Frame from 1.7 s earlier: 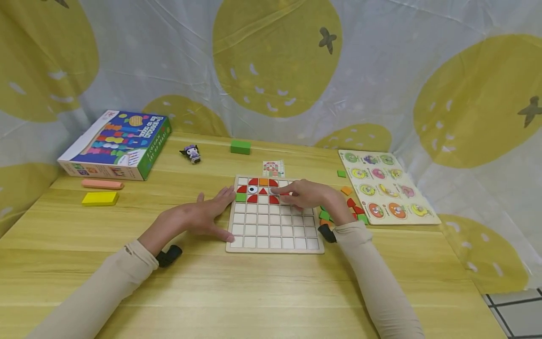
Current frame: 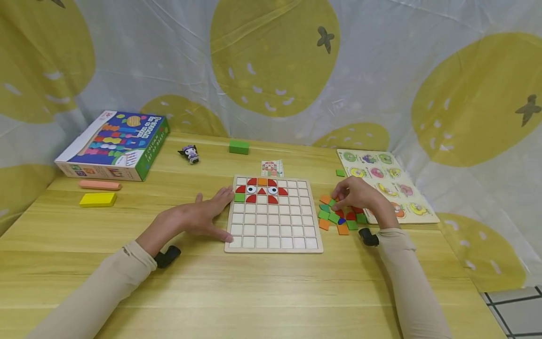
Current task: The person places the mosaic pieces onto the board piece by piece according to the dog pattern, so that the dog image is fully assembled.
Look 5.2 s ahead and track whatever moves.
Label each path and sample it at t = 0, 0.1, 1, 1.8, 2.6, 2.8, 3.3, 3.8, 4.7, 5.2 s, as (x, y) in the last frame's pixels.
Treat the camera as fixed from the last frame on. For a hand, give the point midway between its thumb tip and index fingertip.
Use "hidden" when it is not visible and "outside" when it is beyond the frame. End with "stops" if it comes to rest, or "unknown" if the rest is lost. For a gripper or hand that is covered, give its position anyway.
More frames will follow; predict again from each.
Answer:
green square tile: (332, 203) (332, 202) (315, 197) (284, 199) stops
right hand: (328, 206) (327, 206) (312, 193) (280, 196) (280, 198) (283, 194) (327, 192) (347, 201) (341, 203) (338, 199)

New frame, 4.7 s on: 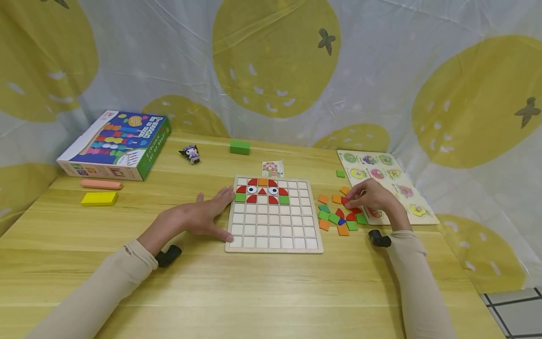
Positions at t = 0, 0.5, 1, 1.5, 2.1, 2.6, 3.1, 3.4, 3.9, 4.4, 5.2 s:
red quarter-circle tile: (346, 202) (343, 195) (315, 197) (280, 207) (252, 207) (243, 209) (241, 209) stops
right hand: (342, 204) (338, 199) (309, 196) (273, 206) (243, 205) (234, 205) (238, 209) (238, 207) (235, 214) (274, 200) (339, 203)

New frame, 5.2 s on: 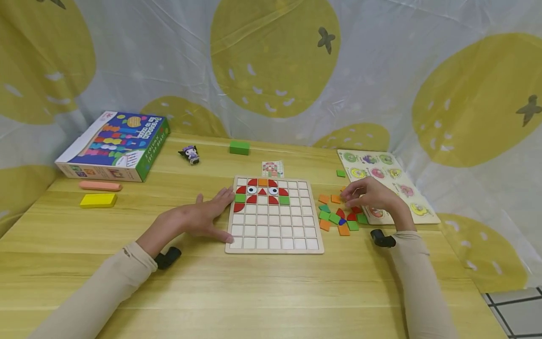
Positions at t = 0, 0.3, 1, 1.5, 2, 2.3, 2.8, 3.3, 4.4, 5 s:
red quarter-circle tile: (356, 210) (356, 210) (350, 207) (348, 207) (342, 201) (334, 204) (317, 208) (294, 208) (252, 210) (253, 209)
right hand: (339, 203) (350, 208) (347, 211) (343, 211) (336, 206) (328, 206) (312, 211) (290, 210) (248, 205) (242, 205)

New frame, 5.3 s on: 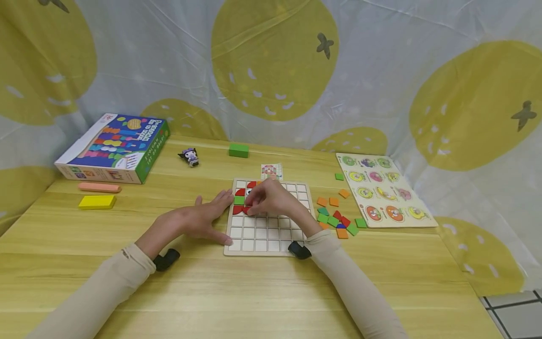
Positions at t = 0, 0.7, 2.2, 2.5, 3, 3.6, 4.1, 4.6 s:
orange square tile: (334, 202) (334, 202) (334, 202) (334, 202) (334, 202) (334, 202) (334, 203) (300, 204)
right hand: (241, 211) (245, 212) (331, 212) (333, 216) (333, 217) (332, 213) (331, 205) (297, 202)

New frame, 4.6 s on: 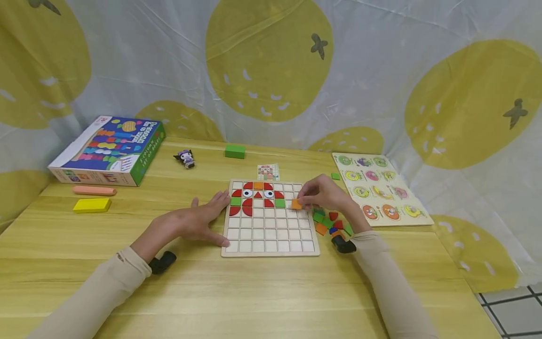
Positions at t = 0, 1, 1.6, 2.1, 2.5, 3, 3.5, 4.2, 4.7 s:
orange square tile: (296, 204) (258, 212) stops
red quarter-circle tile: (333, 216) (333, 216) (333, 216) (332, 215) (332, 216) (333, 219) (304, 210) (270, 212) (269, 212)
right hand: (293, 202) (254, 209) (315, 206) (328, 216) (328, 218) (327, 215) (297, 207) (266, 208) (268, 209)

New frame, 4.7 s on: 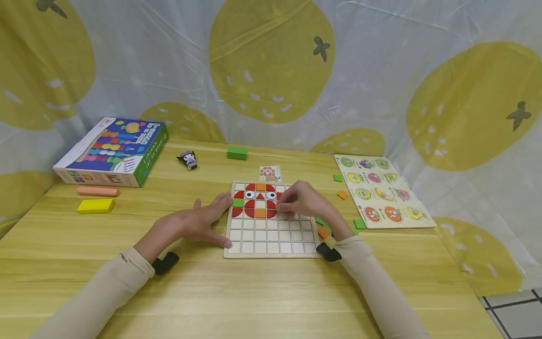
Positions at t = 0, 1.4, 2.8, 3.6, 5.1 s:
red quarter-circle tile: hidden (340, 226) (303, 213) (284, 214) (284, 213)
right hand: (270, 210) (337, 228) (294, 212) (277, 211) (329, 187)

